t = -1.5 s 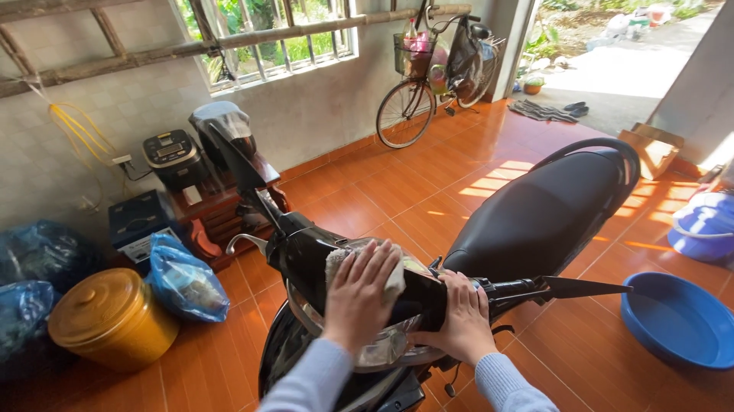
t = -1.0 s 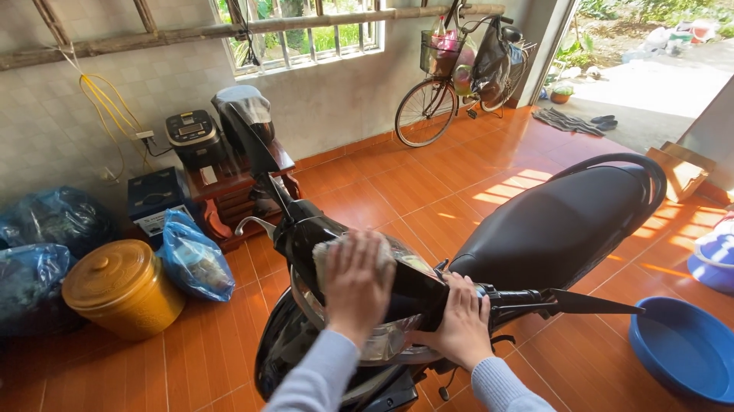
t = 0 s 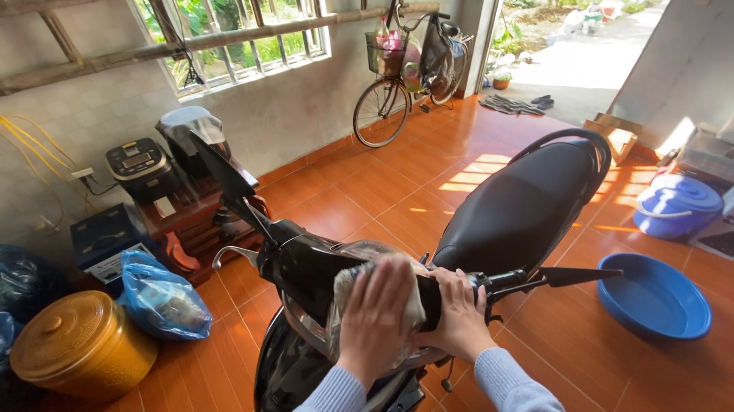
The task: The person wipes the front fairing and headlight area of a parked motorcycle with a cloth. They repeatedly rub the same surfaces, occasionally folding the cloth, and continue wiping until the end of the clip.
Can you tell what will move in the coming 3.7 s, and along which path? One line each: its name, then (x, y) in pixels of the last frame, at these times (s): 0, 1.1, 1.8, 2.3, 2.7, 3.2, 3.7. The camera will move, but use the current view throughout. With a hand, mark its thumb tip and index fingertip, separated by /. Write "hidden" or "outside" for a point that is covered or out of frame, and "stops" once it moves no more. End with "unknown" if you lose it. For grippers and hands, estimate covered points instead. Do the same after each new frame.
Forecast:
grey-beige wiping cloth: (376, 298) (359, 282) (329, 302) (321, 303) (300, 275) (297, 291) (285, 325)
left hand: (415, 310)/(411, 269) (381, 295)/(379, 257) (355, 314)/(344, 272) (355, 328)/(346, 283) (329, 279)/(312, 246) (322, 299)/(291, 273) (304, 322)/(270, 308)
right hand: (409, 343)/(430, 271) (406, 351)/(428, 278) (403, 354)/(426, 269) (399, 350)/(423, 269) stops

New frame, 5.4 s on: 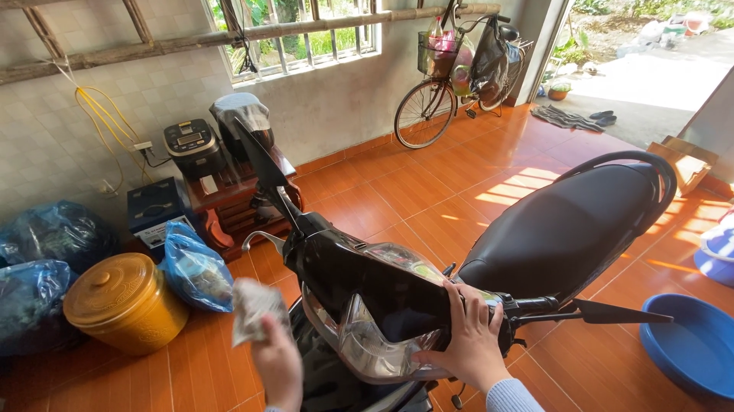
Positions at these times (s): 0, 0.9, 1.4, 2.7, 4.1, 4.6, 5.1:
grey-beige wiping cloth: (257, 311) (327, 250) (346, 249) (380, 253) (437, 284) (422, 275) (391, 256)
left hand: (269, 320)/(275, 319) (359, 269)/(344, 240) (376, 257)/(366, 248) (400, 265)/(385, 255) (449, 291)/(446, 281) (439, 283)/(428, 274) (423, 272)/(406, 264)
right hand: (413, 360)/(447, 283) (413, 358)/(447, 281) (416, 357)/(450, 281) (420, 353)/(454, 276) (433, 354)/(472, 284) (430, 353)/(469, 285) (429, 352)/(466, 284)

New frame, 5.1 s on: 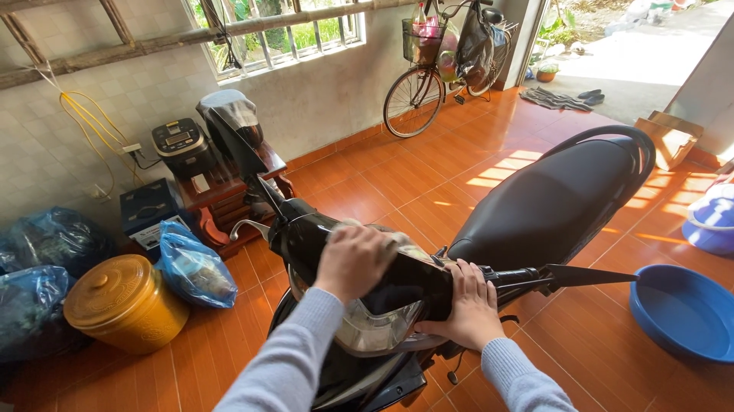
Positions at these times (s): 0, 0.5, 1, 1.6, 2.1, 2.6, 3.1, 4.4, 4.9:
grey-beige wiping cloth: (373, 238) (356, 235) (386, 248) (366, 238) (370, 232) (380, 273) (371, 324) (395, 305) (353, 268)
left hand: (403, 252)/(388, 246) (388, 243)/(373, 240) (411, 264)/(401, 249) (390, 250)/(381, 237) (404, 247)/(393, 232) (398, 293)/(409, 267) (398, 351)/(409, 320) (406, 328)/(428, 298) (373, 290)/(372, 252)
right hand: (416, 329)/(449, 263) (415, 329)/(450, 263) (418, 330)/(451, 263) (690, 76)/(677, 48) unknown

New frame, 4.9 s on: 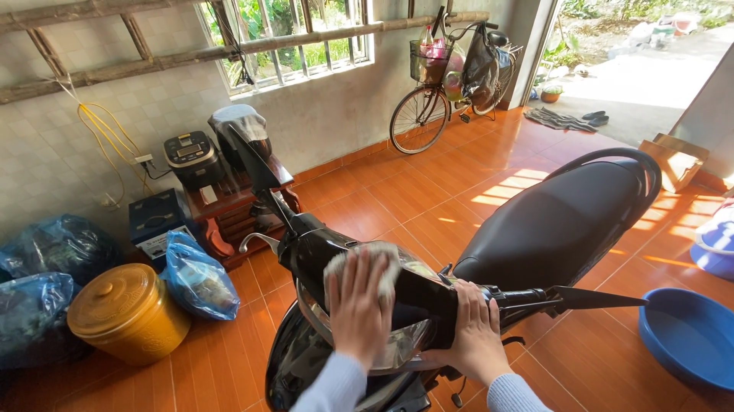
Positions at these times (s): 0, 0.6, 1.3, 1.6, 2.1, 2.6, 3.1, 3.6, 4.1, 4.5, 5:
grey-beige wiping cloth: (365, 271) (344, 260) (319, 265) (330, 311) (340, 345) (310, 370) (400, 295) (399, 292) (456, 305) (466, 322) (453, 349)
left hand: (384, 294)/(383, 256) (380, 276)/(364, 244) (342, 284)/(336, 250) (353, 325)/(345, 290) (351, 345)/(325, 328) (311, 356)/(303, 357) (434, 324)/(433, 288) (355, 263)/(353, 238) (360, 264)/(357, 243) (354, 265)/(353, 245) (360, 262)/(360, 242)
right hand: (420, 353)/(455, 281) (420, 360)/(457, 285) (422, 359)/(459, 284) (420, 358)/(458, 284) (421, 358)/(457, 284) (422, 355)/(457, 281) (448, 300)/(452, 273) (378, 329)/(408, 263) (431, 339)/(469, 274) (451, 339)/(462, 304) (432, 361)/(458, 325)

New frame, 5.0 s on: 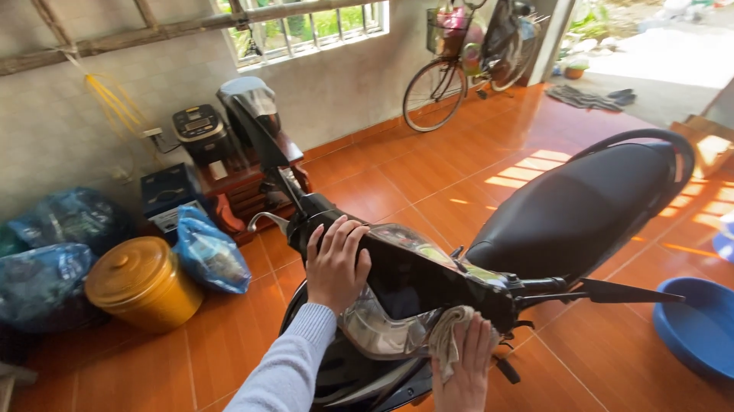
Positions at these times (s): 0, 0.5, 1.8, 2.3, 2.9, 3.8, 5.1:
grey-beige wiping cloth: (456, 336) (457, 324) (468, 328) (470, 315) (452, 274) (471, 278) (471, 279)
right hand: (436, 346)/(463, 313) (437, 335)/(464, 302) (454, 329)/(499, 317) (449, 321)/(482, 294) (441, 288)/(447, 266) (462, 283)/(469, 270) (463, 284)/(472, 271)

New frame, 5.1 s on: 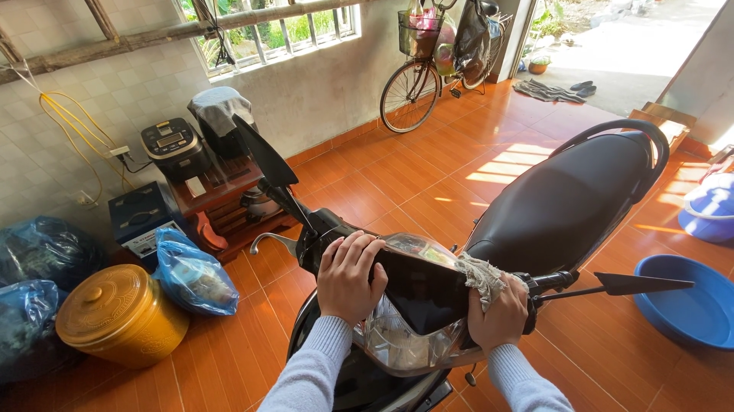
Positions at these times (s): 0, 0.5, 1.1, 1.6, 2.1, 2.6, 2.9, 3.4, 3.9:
grey-beige wiping cloth: (484, 279) (485, 280) (484, 282) (484, 280) (498, 298) (499, 324) (506, 295) (542, 320) (528, 326)
right hand: (476, 285)/(483, 271) (477, 286)/(484, 272) (477, 287)/(482, 272) (476, 287)/(482, 272) (480, 315)/(490, 284) (478, 334)/(499, 302) (488, 312)/(501, 278) (558, 315)/(536, 288) (553, 312)/(522, 312)

